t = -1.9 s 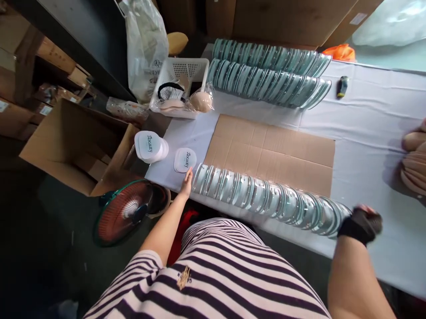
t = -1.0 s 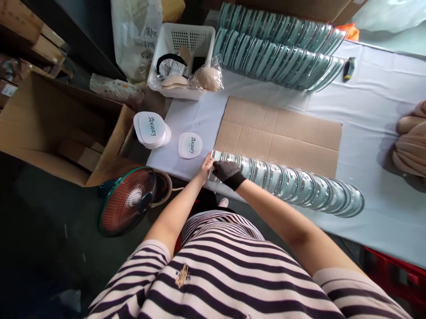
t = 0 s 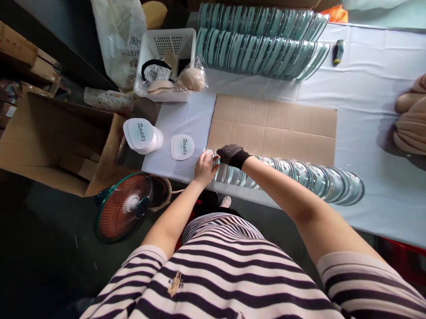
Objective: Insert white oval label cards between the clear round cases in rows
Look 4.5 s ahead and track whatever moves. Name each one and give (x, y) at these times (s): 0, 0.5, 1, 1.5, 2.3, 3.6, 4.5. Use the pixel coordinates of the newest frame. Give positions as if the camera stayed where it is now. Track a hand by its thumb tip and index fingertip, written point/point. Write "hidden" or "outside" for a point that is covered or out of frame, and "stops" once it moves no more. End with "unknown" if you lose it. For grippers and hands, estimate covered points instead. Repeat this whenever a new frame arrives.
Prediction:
left hand: (218, 165)/(219, 157) (218, 164)/(219, 156) (233, 174)/(236, 161) (230, 172)/(232, 160) (242, 176)/(246, 164) (258, 182)/(262, 168) (257, 181)/(262, 167)
right hand: (221, 160)/(220, 159) (219, 188)/(220, 188) (236, 157)/(235, 156) (229, 192)/(229, 191) (247, 163)/(247, 161) (266, 165)/(266, 161) (257, 195)/(255, 192)

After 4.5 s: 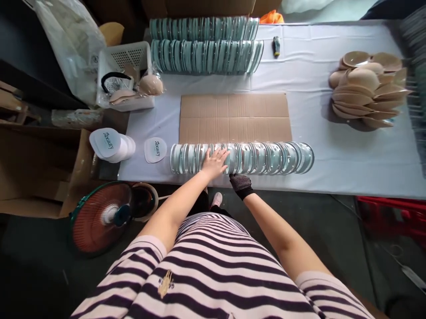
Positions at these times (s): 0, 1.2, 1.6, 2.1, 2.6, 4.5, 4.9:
left hand: (227, 165)/(229, 152) (238, 168)/(242, 155) (251, 167)/(253, 155) (249, 167)/(252, 154) (263, 166)/(263, 151) (276, 166)/(279, 152) (282, 166)/(288, 152)
right hand: (232, 179)/(231, 177) (241, 180)/(240, 180) (256, 150)/(255, 148) (255, 171)/(253, 171) (272, 152)/(270, 151) (275, 174)/(269, 170) (301, 158)/(294, 154)

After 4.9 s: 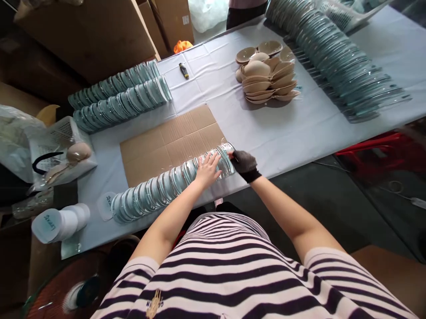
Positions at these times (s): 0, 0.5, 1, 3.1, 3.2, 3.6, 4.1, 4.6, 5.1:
small bunch of white oval label cards: (106, 205) (106, 205) (106, 205) (71, 199) (60, 206) (62, 212) (59, 211) (99, 189) (106, 190)
left hand: (221, 171)/(220, 157) (227, 169)/(226, 155) (226, 169)/(225, 155) (58, 227)/(62, 221) (44, 235)/(47, 230) (60, 225)/(62, 221) (63, 222)/(66, 215) (83, 212)/(71, 212) (75, 210)/(70, 209)
right hand: (231, 158)/(228, 154) (223, 147)/(220, 147) (234, 175)/(231, 174) (76, 194)/(87, 194) (68, 198)/(76, 198) (68, 205)/(76, 202) (60, 206)/(72, 200) (98, 186)/(113, 181) (99, 187)/(121, 182)

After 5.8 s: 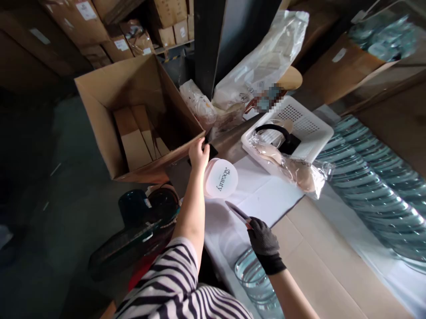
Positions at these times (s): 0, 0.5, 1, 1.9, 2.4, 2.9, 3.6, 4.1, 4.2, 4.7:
small bunch of white oval label cards: (238, 213) (237, 222) (231, 225) (252, 248) outside outside outside outside outside outside
left hand: (204, 145)/(202, 139) (238, 227)/(246, 224) (234, 231)/(234, 225) (242, 241)/(242, 238) outside outside outside outside outside outside
right hand: (251, 225)/(246, 221) (242, 228)/(236, 224) (235, 228)/(230, 221) (270, 257)/(260, 245) outside outside outside outside outside outside

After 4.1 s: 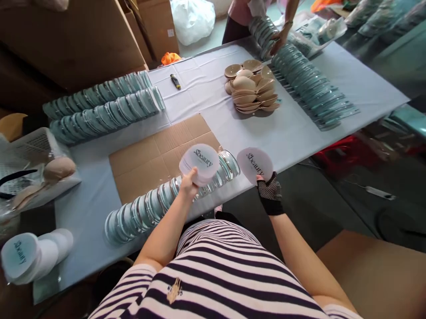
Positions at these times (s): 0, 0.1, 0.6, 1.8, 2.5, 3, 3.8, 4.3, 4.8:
small bunch of white oval label cards: (200, 164) (205, 155) (222, 146) (222, 147) (223, 146) (224, 146) (211, 151) stops
white oval label card: (255, 165) (255, 173) (247, 180) (236, 171) hidden hidden hidden hidden hidden
white oval label card: hidden hidden hidden hidden hidden hidden (236, 191) (226, 173) (224, 176)
left hand: (201, 170)/(199, 165) (204, 159)/(203, 154) (219, 149)/(217, 145) (220, 150)/(218, 146) (221, 150)/(219, 146) (222, 150)/(218, 146) (208, 155)/(206, 151) stops
right hand: (253, 175)/(257, 172) (260, 181)/(263, 177) (256, 187)/(255, 187) (239, 173)/(238, 174) (231, 166)/(230, 171) (245, 154)/(247, 149) (243, 195)/(241, 195) (230, 179)/(231, 179) (225, 179)/(225, 185)

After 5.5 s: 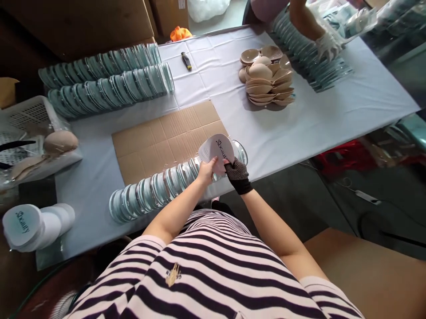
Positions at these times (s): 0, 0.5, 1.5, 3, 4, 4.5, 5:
small bunch of white oval label cards: (214, 155) (205, 144) (207, 146) (193, 151) (192, 152) (182, 162) (178, 154)
white oval label card: (221, 152) (227, 185) (223, 163) hidden hidden hidden hidden
white oval label card: hidden hidden hidden hidden hidden (189, 157) (212, 186)
left hand: (216, 156)/(214, 153) (203, 147)/(202, 144) (204, 150)/(201, 146) (191, 153)/(189, 149) (191, 154)/(189, 149) (186, 164)/(184, 160) (178, 157)/(176, 152)
right hand: (228, 158)/(228, 152) (232, 189)/(232, 188) (221, 171)/(219, 172) (214, 180)/(216, 179) (207, 175)/(207, 177) (193, 169)/(198, 153) (220, 189)/(223, 187)

